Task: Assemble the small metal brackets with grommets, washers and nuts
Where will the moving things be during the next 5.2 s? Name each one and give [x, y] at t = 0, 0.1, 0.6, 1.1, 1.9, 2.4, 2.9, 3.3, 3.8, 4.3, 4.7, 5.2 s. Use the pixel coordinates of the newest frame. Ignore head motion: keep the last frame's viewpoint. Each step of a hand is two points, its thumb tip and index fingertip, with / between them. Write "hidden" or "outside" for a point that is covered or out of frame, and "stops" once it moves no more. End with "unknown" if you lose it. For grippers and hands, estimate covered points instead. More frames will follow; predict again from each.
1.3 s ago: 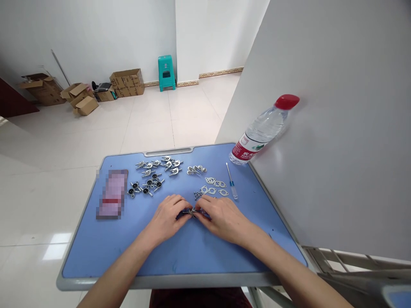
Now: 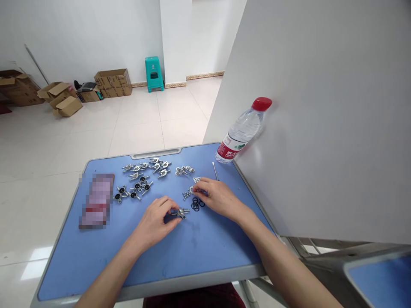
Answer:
black rubber O-ring: [195, 200] [195, 200] [196, 200] [196, 201] [186, 211] [184, 212] [184, 209] [182, 211] [181, 212] stops
right hand: [197, 192]/[193, 195] [199, 193]/[196, 196] [200, 195]/[197, 199] [201, 199]/[198, 204] [193, 208]/[188, 212] [190, 210]/[187, 214] [192, 204]/[188, 208] [189, 208]/[185, 211] [193, 205]/[188, 209] [193, 210]/[189, 214] [192, 210]/[190, 215] [191, 212]/[183, 215]

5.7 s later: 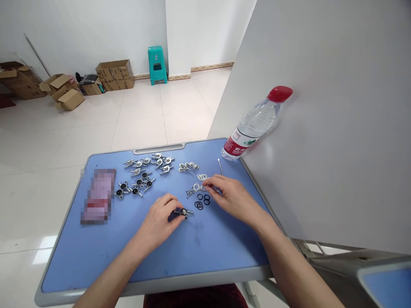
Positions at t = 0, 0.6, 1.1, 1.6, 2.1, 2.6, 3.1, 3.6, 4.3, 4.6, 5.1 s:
flat oval metal washer plate: [204, 187] [204, 187] [205, 189] [193, 216] [186, 221] [187, 219] [188, 219] [187, 226] [184, 219] [182, 214] [183, 214]
right hand: [208, 187]/[203, 188] [207, 188]/[202, 184] [208, 189]/[208, 191] [200, 212]/[196, 218] [196, 217]/[189, 225] [196, 217]/[195, 222] [197, 217]/[195, 222] [194, 223]/[191, 229] [192, 214]/[187, 218] [190, 207]/[186, 208] [196, 213]/[193, 215]

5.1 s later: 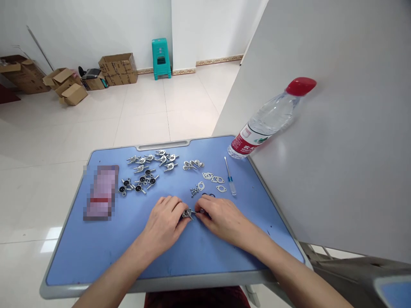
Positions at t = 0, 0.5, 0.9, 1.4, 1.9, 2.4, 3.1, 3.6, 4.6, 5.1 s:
right hand: [200, 212]/[197, 214] [200, 216]/[197, 218] [200, 219]/[198, 222] [201, 219]/[201, 225] [201, 221]/[202, 227] [202, 221]/[202, 228] [197, 227]/[200, 227] [194, 219]/[202, 228] [201, 219]/[202, 225] [200, 219]/[198, 224]

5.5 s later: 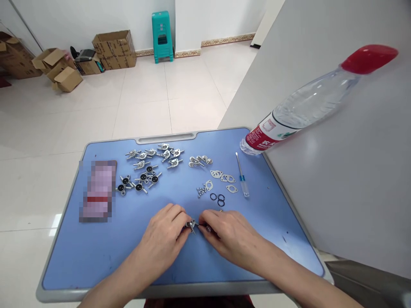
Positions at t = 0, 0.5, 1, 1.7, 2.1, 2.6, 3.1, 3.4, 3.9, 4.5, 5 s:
right hand: [205, 224]/[204, 230] [205, 224]/[204, 231] [205, 226]/[205, 232] [205, 225]/[204, 230] [200, 226]/[197, 221] [194, 229]/[200, 236] [193, 231]/[198, 241] [194, 229]/[200, 241] [202, 234]/[202, 232] [202, 225]/[197, 221] [202, 224]/[202, 228]

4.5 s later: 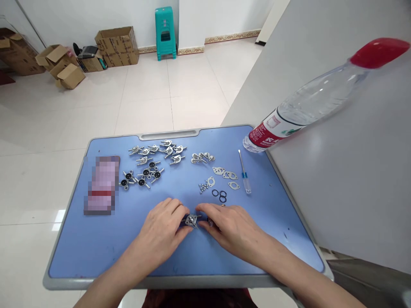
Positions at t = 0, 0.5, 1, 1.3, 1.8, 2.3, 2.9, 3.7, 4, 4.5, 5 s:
flat oval metal washer plate: [191, 220] [192, 222] [194, 228] [206, 217] [202, 201] stops
left hand: [189, 226]/[188, 220] [189, 222]/[190, 222] [186, 226]/[195, 229] [184, 224]/[192, 222] [187, 223]/[190, 221] [189, 224]/[192, 222] [188, 222]/[190, 223] [189, 222]/[188, 224] [189, 224]/[189, 224] [190, 224]/[187, 225] [190, 226]/[191, 224]
right hand: [204, 220]/[198, 216] [203, 219]/[203, 223] [203, 226]/[201, 232] [213, 219]/[214, 228] [208, 202]/[209, 204] [226, 185]/[224, 205] [208, 217]/[204, 222] [208, 222]/[206, 228] [211, 219]/[207, 226] [210, 224]/[207, 230] [216, 221]/[212, 229]

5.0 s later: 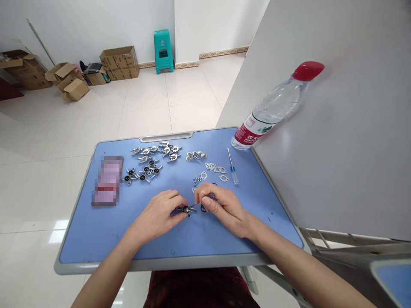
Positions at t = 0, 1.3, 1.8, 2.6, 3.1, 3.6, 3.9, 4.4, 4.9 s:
flat oval metal washer plate: [195, 190] [195, 190] [195, 190] [195, 190] [193, 192] [190, 196] [188, 198] [192, 209] [189, 215]
left hand: [186, 212]/[187, 211] [182, 210]/[185, 210] [182, 209]/[185, 211] [175, 205]/[179, 208] [170, 196]/[177, 197] [183, 195]/[186, 191] [186, 197]/[187, 201] [181, 196]/[185, 197] [179, 198]/[187, 201]
right hand: [203, 198]/[202, 207] [196, 214]/[199, 219] [196, 215]/[199, 221] [198, 195]/[198, 188] [195, 194]/[194, 188] [195, 193]/[194, 194] [190, 194]/[190, 197] [195, 205]/[195, 211] [197, 215]/[197, 222]

